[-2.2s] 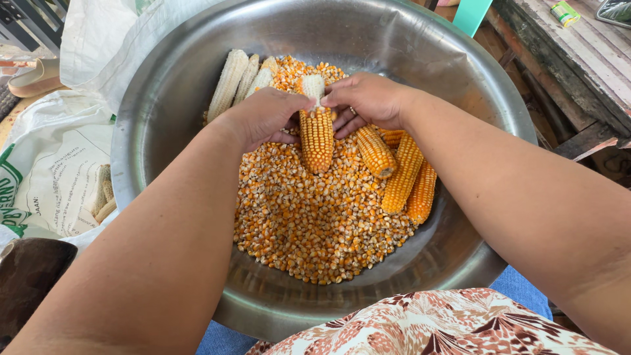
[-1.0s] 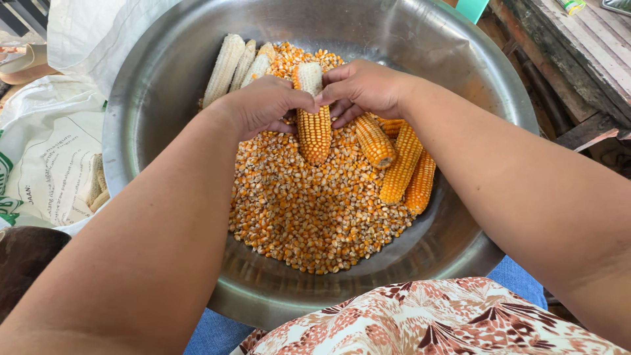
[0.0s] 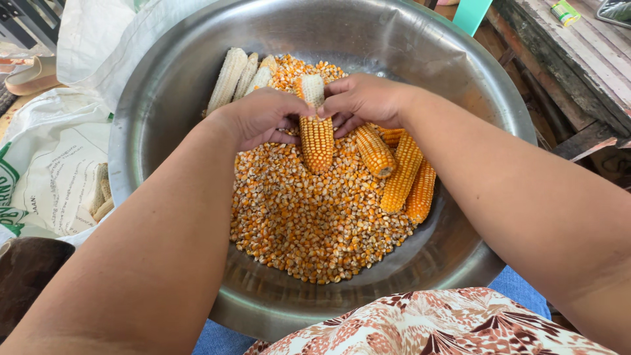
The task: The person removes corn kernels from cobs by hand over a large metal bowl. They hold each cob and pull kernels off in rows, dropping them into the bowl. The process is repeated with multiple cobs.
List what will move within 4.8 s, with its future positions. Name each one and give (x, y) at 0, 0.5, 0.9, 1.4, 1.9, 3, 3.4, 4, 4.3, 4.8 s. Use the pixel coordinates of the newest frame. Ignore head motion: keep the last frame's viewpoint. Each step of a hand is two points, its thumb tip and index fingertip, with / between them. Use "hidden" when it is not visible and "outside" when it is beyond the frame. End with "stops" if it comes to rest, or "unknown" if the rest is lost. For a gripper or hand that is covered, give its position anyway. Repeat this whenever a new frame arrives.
left hand: (312, 111)/(314, 115) (317, 116)/(317, 116) (314, 112)/(314, 115) (314, 111)/(315, 116) (313, 114)/(313, 116) (316, 122)/(317, 118) (314, 126)/(314, 119) (315, 96)/(316, 111) (314, 122)/(313, 119) (311, 124)/(306, 119)
right hand: (321, 112)/(312, 111) (325, 115)/(311, 109) (328, 112)/(311, 107) (325, 116)/(309, 107) (328, 118)/(309, 107) (328, 119)/(310, 105) (330, 126)/(308, 105) (326, 121)/(310, 110) (320, 117)/(310, 112) (319, 119)/(308, 112)

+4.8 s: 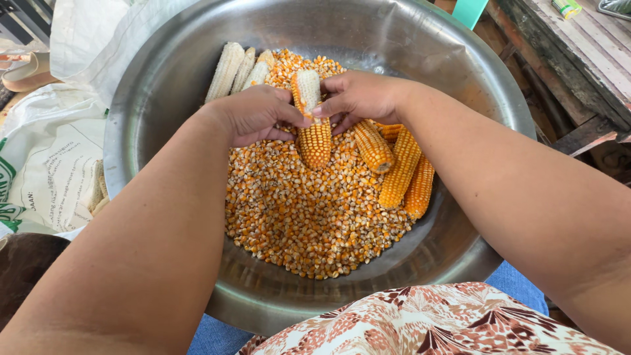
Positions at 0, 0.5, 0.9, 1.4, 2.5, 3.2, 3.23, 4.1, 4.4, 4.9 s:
left hand: (307, 119)/(303, 114) (310, 121)/(308, 117) (311, 123)/(310, 117) (313, 124)/(307, 118) (308, 125)/(310, 117) (312, 126)/(313, 116) (310, 129)/(314, 116) stops
right hand: (316, 114)/(305, 107) (318, 117)/(304, 106) (318, 120)/(303, 106) (323, 120)/(304, 103) (318, 120)/(303, 108) (324, 126)/(304, 106) (322, 125)/(304, 105) (320, 127)/(303, 111) (322, 129)/(302, 111) (326, 132)/(304, 110)

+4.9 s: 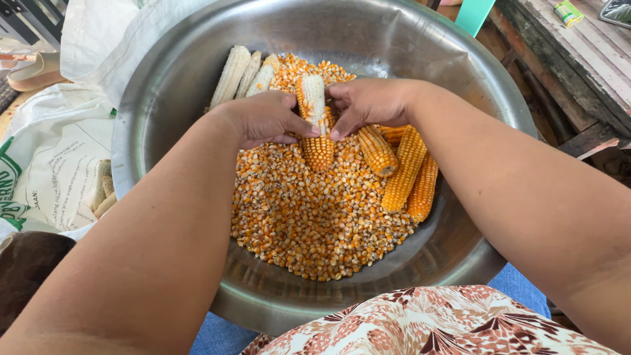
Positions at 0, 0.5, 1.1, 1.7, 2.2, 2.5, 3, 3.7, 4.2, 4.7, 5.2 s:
partly shelled orange corn cob: (315, 122) (317, 84) (318, 97) stops
left hand: (318, 133)/(317, 120) (324, 99)/(322, 63) (325, 102)/(326, 106) (319, 100)/(325, 108) (318, 107)/(323, 108) (318, 103)/(324, 107) (316, 102)/(323, 109) (324, 109)/(322, 109) (323, 117)/(322, 112) (320, 108)/(323, 111) (320, 111)/(320, 111)
right hand: (330, 135)/(308, 113) (337, 96)/(314, 80) (328, 96)/(329, 105) (325, 99)/(327, 109) (324, 98)/(323, 110) (324, 102)/(324, 110) (325, 103)/(325, 111) (325, 103)/(326, 111) (325, 105)/(329, 111) (326, 106)/(329, 113) (327, 112)/(331, 114)

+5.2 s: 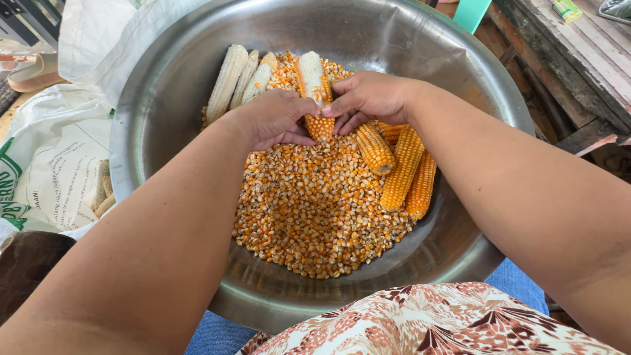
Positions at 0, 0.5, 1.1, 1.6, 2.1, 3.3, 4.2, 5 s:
partly shelled orange corn cob: (315, 99) (316, 96) (312, 94) (314, 92) (313, 94) (313, 92) (315, 85) (321, 93)
left hand: (319, 110)/(319, 109) (321, 113)/(321, 110) (322, 108)/(321, 107) (318, 120)/(312, 108) (320, 115)/(313, 111) (318, 126)/(312, 112) (317, 94)/(319, 106) (313, 101)/(317, 114)
right hand: (326, 110)/(330, 112) (329, 112)/(324, 111) (323, 105)/(323, 110) (326, 115)/(311, 64) (323, 103)/(307, 70) (320, 119)/(303, 71) (328, 90)/(310, 75) (329, 96)/(312, 87)

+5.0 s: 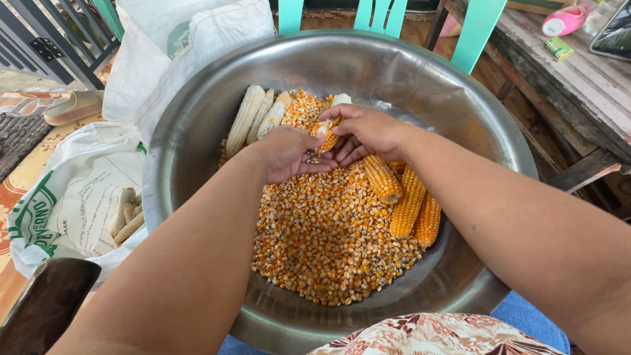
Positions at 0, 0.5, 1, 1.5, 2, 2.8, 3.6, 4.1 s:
partly shelled orange corn cob: (330, 126) (336, 128) (336, 120) (334, 119) (343, 111) (339, 138) (333, 138) (333, 139)
left hand: (323, 134)/(326, 145) (326, 124)/(329, 142) (319, 116)/(328, 134) (333, 121)/(327, 142) (328, 110)/(324, 130) (301, 98)/(319, 123) (304, 115)/(314, 124) (305, 117)/(315, 124)
right hand: (337, 130)/(322, 121) (338, 129)/(326, 121) (339, 137)/(327, 111) (340, 137)/(327, 112) (346, 130)/(335, 98) (317, 137)/(325, 129) (318, 136)/(328, 134) (318, 137)/(331, 136)

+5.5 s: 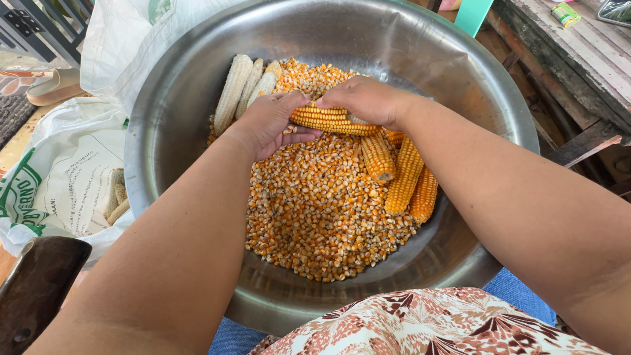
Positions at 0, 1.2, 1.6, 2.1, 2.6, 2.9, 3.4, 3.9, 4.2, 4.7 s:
right hand: (322, 101)/(324, 114) (326, 98)/(325, 110) (328, 100)/(327, 111) (327, 99)/(326, 109) (329, 99)/(328, 109) (330, 101)/(328, 109) (332, 100)/(325, 109) (337, 104)/(328, 109) (342, 105)/(324, 113) (348, 108)/(327, 112)

